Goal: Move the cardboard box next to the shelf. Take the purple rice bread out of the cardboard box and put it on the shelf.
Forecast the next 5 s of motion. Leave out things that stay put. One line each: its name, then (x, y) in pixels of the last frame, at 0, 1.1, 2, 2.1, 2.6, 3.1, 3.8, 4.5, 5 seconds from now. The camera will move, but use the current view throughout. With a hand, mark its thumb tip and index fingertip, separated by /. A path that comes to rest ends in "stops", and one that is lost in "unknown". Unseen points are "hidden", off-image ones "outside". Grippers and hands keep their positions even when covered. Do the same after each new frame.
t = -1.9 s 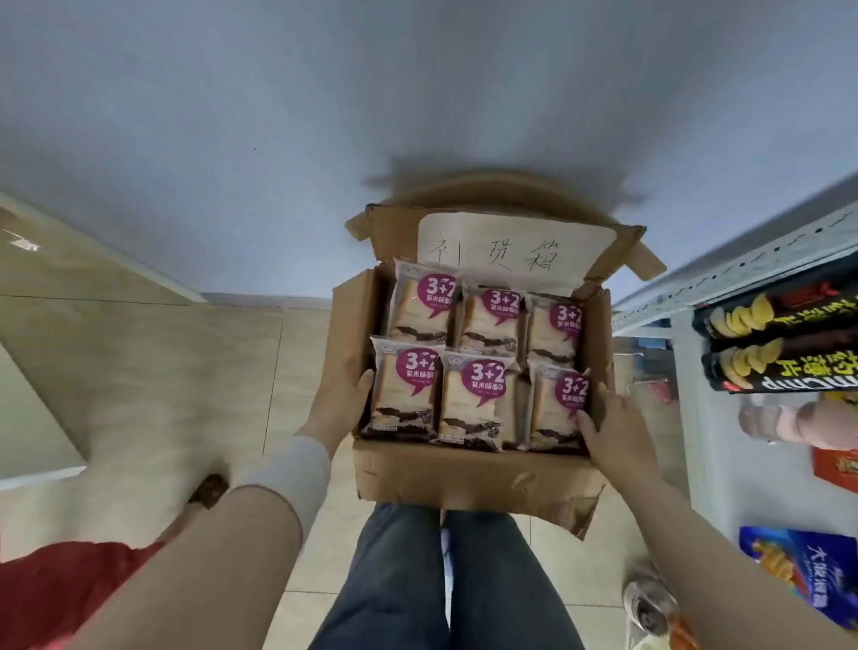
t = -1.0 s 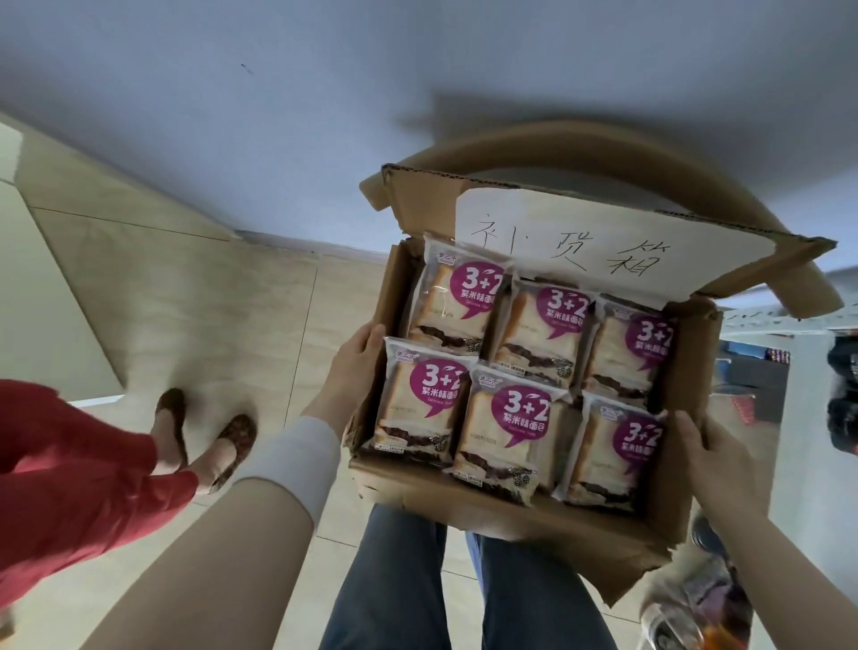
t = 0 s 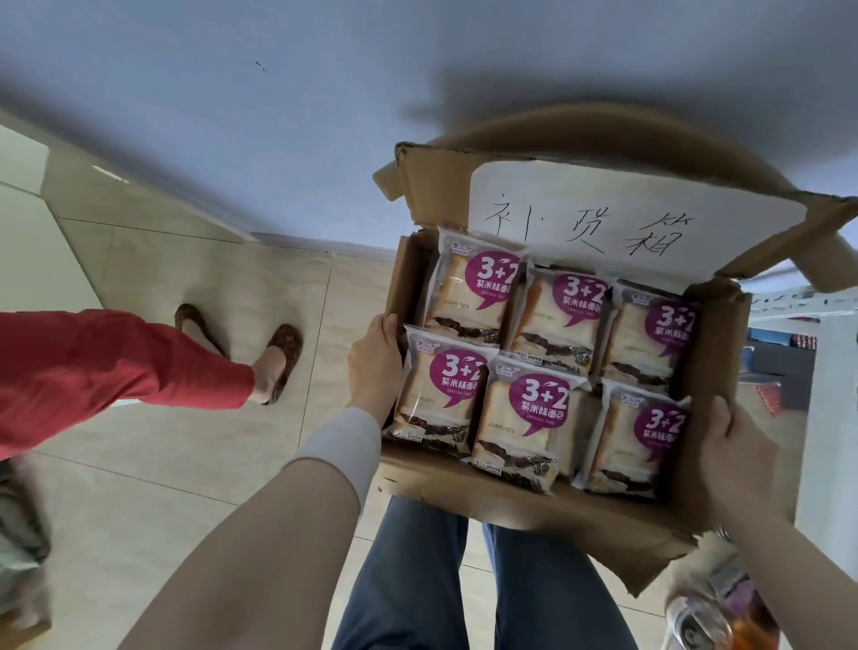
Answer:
cardboard box with handwritten label: (563, 373) outside outside outside outside outside outside outside outside
purple rice bread packet: (475, 290) (475, 290) (475, 290) (475, 290) (475, 290) (475, 290) (475, 290) outside outside
purple rice bread packet: (526, 422) (526, 422) (526, 422) (526, 422) (526, 422) (526, 422) (526, 422) outside outside
left hand: (387, 313)/(396, 330) (299, 607)/(309, 603) outside outside outside outside outside outside outside
right hand: (723, 398)/(711, 410) outside outside outside outside outside outside outside outside

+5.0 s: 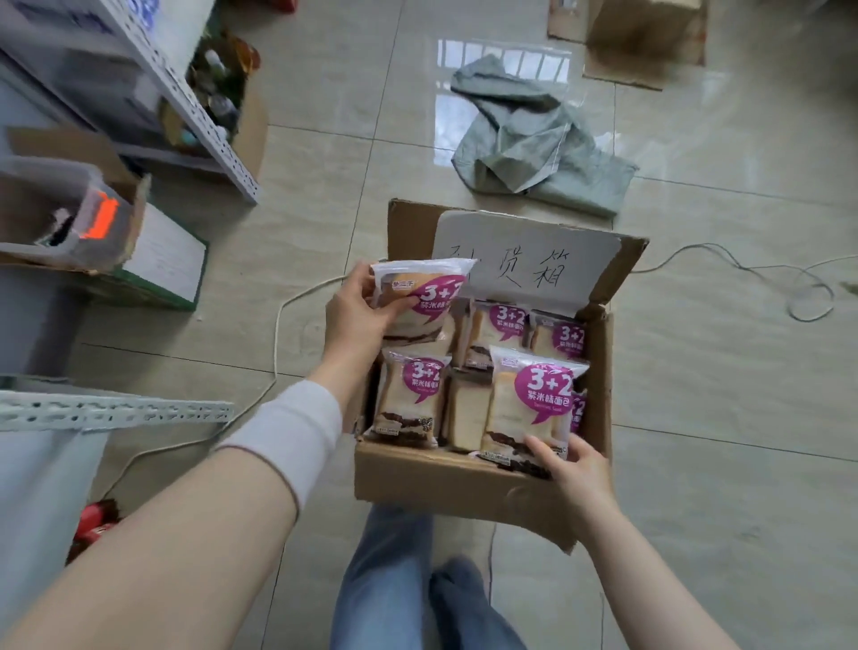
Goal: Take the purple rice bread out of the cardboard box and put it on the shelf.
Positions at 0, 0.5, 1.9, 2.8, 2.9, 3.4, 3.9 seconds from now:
purple rice bread packet: (418, 298) outside hidden hidden hidden hidden hidden
purple rice bread packet: (531, 410) (395, 399) hidden hidden hidden hidden hidden
right hand: (521, 434)/(532, 431) outside unknown

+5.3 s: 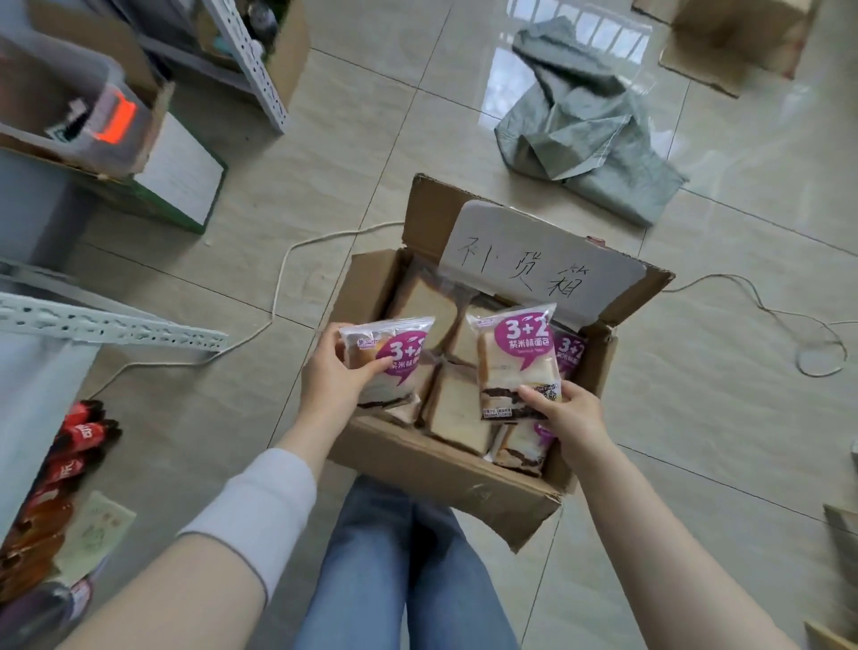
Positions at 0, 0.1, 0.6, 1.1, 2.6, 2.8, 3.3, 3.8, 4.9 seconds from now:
purple rice bread packet: (389, 360) (342, 359) hidden hidden hidden hidden hidden hidden hidden
purple rice bread packet: (516, 362) (501, 359) outside hidden hidden hidden hidden hidden hidden
purple rice bread packet: (566, 352) (566, 352) (566, 352) (566, 352) (566, 352) (566, 352) (566, 352) (566, 352) (537, 330)
purple rice bread packet: (527, 444) (527, 444) (527, 444) (527, 444) (527, 444) (527, 444) (527, 444) (527, 444) (546, 439)
left hand: (396, 355)/(362, 333) (347, 350)/(302, 325) unknown
right hand: (512, 387)/(526, 384) (500, 391)/(513, 386) outside unknown

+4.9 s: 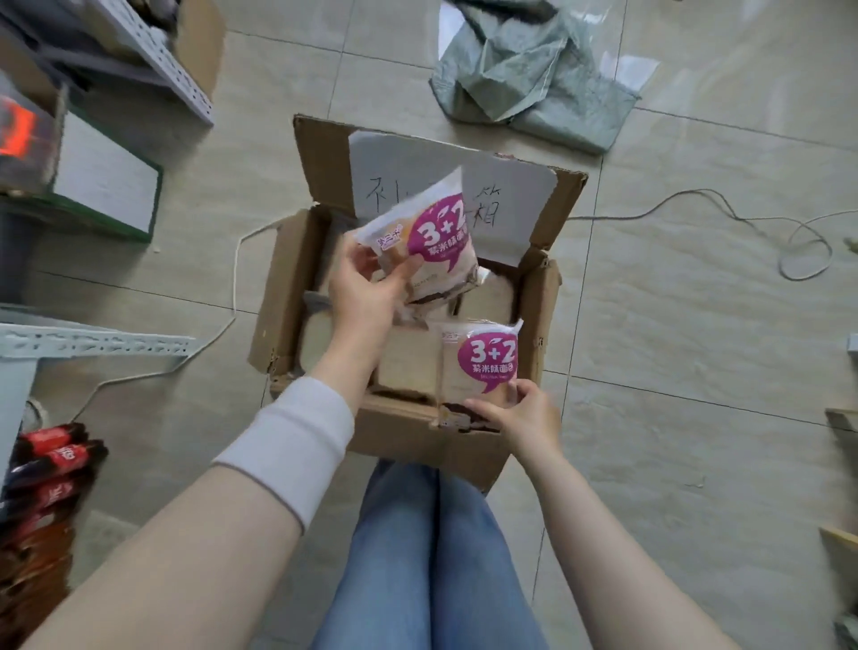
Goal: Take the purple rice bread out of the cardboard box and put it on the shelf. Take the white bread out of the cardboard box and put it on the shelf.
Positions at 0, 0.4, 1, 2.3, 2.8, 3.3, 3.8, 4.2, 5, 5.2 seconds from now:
purple rice bread packet: (426, 251) outside hidden hidden hidden hidden hidden hidden hidden hidden
purple rice bread packet: (479, 373) (228, 459) hidden hidden hidden hidden hidden hidden hidden hidden
white bread in clear wrapper: (342, 255) (342, 255) (342, 255) (342, 255) (342, 255) (342, 255) (342, 255) (361, 269) outside hidden
white bread in clear wrapper: (409, 359) (409, 359) (409, 359) (409, 359) (409, 359) (409, 359) (409, 359) (409, 361) (228, 297) hidden
left hand: (422, 257)/(389, 233) outside unknown
right hand: (459, 398)/(489, 390) (225, 515)/(276, 456) unknown

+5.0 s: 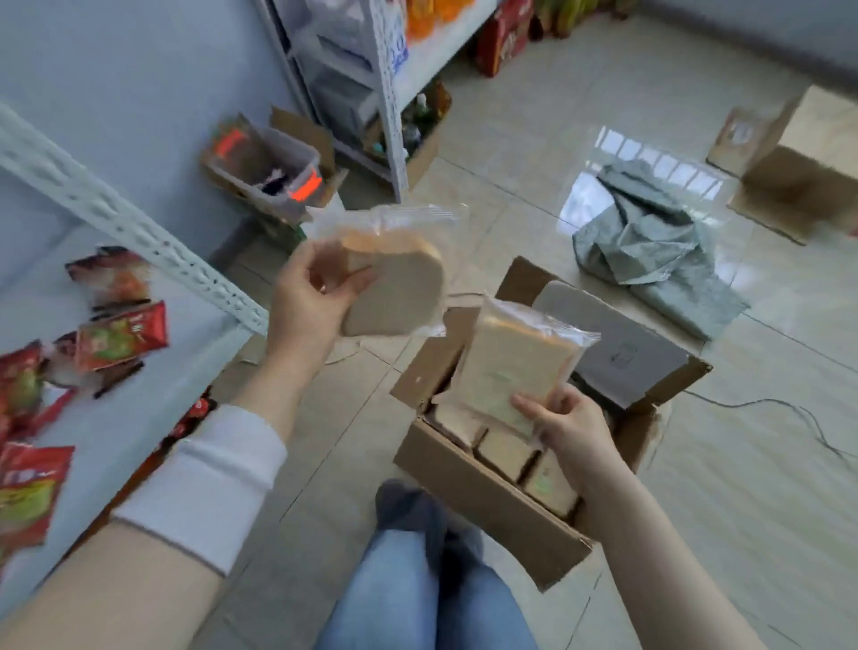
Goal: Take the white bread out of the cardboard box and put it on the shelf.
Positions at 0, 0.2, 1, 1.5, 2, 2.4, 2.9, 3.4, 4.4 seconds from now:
white bread in clear wrapper: (389, 279) outside outside outside outside stops
white bread in clear wrapper: (516, 367) (299, 295) outside outside outside stops
white bread in clear wrapper: (459, 420) (459, 420) (459, 420) (459, 420) (459, 420) (459, 420) (459, 420) (459, 420) (474, 412)
white bread in clear wrapper: (541, 391) (541, 391) (541, 391) (541, 391) (541, 391) (541, 391) (541, 391) (541, 391) (550, 411)
left hand: (376, 270)/(349, 258) outside outside outside outside outside (103, 431)/(132, 381) (439, 433)/(448, 411) (478, 408)/(474, 370)
right hand: (508, 402)/(518, 390) (318, 349)/(354, 339) outside outside outside outside (288, 517)/(296, 449) (520, 530)/(539, 504) (549, 422)/(562, 429)

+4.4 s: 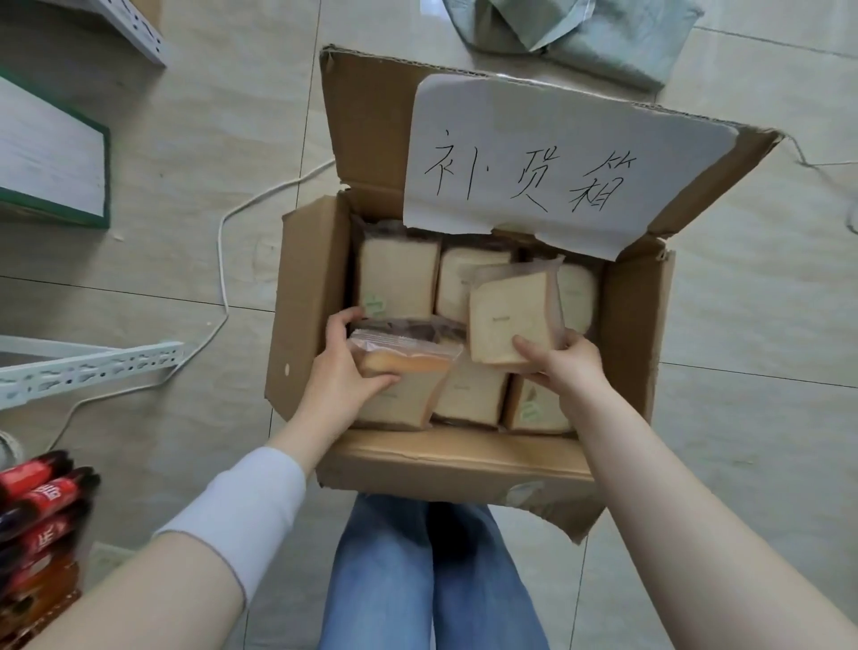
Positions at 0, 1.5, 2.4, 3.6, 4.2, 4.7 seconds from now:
white bread in clear wrapper: (542, 405) (542, 405) (542, 405) (542, 405) (542, 405) (532, 390)

